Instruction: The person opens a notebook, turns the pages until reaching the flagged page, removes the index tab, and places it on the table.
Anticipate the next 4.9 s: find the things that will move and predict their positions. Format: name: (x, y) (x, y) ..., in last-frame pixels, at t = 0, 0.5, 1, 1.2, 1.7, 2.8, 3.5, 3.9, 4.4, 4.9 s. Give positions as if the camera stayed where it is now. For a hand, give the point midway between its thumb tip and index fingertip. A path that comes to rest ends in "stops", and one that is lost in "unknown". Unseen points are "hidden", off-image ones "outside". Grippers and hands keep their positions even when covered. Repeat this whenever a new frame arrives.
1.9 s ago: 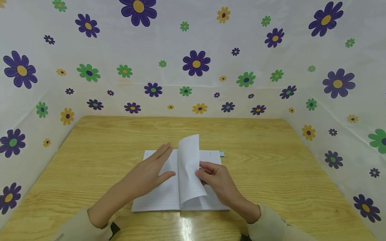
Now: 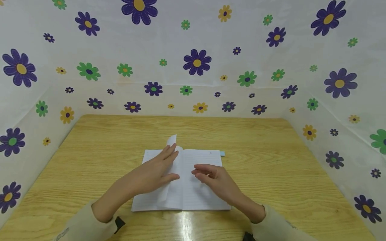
left hand: (180, 162) (166, 166) (163, 174) (165, 176) (172, 181) unknown
right hand: (196, 169) (209, 174) (211, 182) unknown

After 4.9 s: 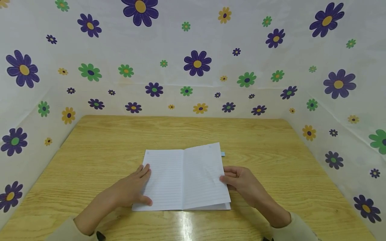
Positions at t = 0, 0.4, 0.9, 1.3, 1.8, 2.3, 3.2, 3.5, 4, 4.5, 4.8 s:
right hand: (219, 172) (216, 171) (205, 172) (202, 171) (194, 174) (190, 174) (186, 175) (185, 175) (196, 171) (209, 173) (212, 177)

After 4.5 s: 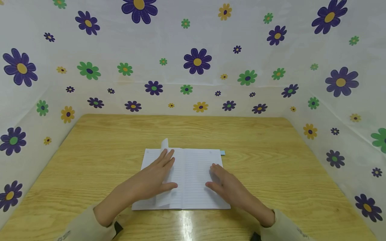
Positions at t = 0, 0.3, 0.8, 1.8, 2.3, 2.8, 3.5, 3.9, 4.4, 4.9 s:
left hand: (177, 170) (171, 170) (159, 178) (165, 183) (155, 183) (155, 184) unknown

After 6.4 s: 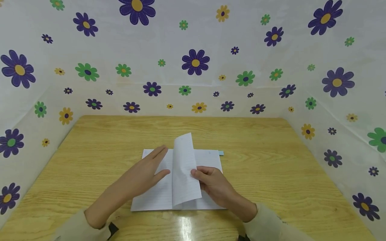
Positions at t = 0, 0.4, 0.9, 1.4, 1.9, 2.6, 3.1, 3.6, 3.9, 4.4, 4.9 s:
left hand: (170, 158) (184, 152) (188, 154) (188, 156) (188, 154) (178, 156) (162, 166) (157, 171) (161, 171) (183, 185) (162, 184)
right hand: (190, 170) (186, 171) (185, 173) (185, 173) (183, 170) (182, 173) (200, 172) (211, 180) (212, 184) stops

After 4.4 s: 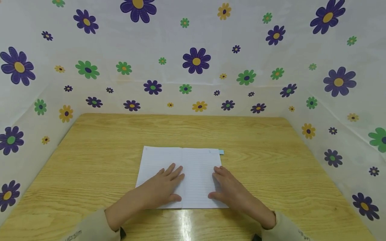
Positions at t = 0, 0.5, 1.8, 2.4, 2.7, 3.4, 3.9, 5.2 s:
left hand: (183, 184) (162, 182) unknown
right hand: (212, 184) (213, 183) (211, 183) (216, 170) (214, 169) (211, 168) (201, 169) (193, 164)

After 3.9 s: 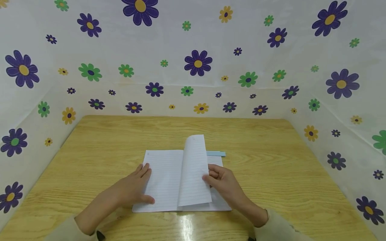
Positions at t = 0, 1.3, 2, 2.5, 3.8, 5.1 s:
left hand: (156, 183) (183, 156) (187, 156) (185, 161) (176, 170) (163, 181)
right hand: (202, 171) (195, 165) (189, 171) (192, 171) (206, 176) (208, 185)

